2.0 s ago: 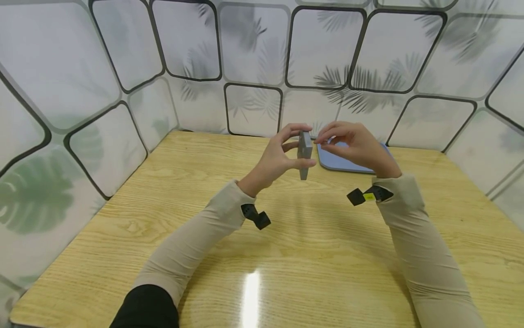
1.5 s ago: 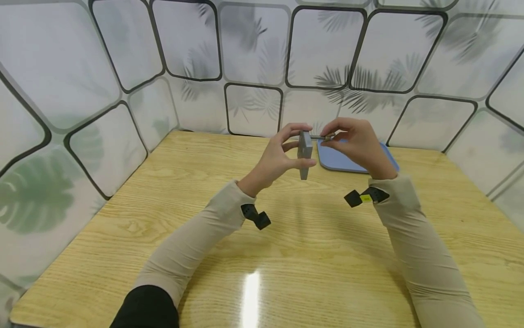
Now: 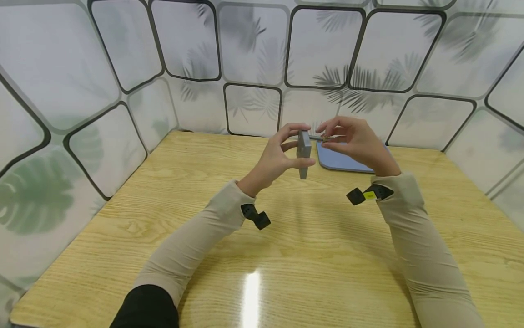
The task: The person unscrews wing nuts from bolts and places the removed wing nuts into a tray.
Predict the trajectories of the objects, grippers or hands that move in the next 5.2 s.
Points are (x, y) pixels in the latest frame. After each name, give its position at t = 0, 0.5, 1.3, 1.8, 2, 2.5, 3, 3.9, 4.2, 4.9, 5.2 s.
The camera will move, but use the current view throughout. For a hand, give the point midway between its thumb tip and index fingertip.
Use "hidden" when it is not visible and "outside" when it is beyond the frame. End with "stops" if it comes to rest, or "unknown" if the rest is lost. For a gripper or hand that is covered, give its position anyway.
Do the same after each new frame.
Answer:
metal wing nut: (326, 138) (326, 138) (326, 138) (328, 140) (327, 139) (327, 139) (327, 140) (326, 138) (327, 138) (332, 138) (337, 140)

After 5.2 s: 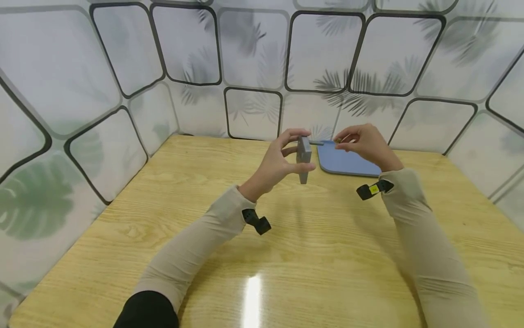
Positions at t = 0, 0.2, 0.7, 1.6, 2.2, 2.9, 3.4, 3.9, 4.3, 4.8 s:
gray perforated plate with bolt: (304, 159) (304, 160) (305, 161) (305, 162) (307, 163) (291, 170) (281, 179) (283, 178) (277, 174) (266, 179)
metal wing nut: (337, 143) (341, 147) (355, 158) (373, 164) stops
left hand: (311, 148) (312, 149) (312, 151) (312, 151) (314, 153) (297, 161) (287, 171) (288, 170) (283, 167) (263, 179)
right hand: (334, 144) (338, 148) (353, 160) (373, 161) (369, 140) (363, 143) (368, 148) (367, 149) (364, 150) (347, 161)

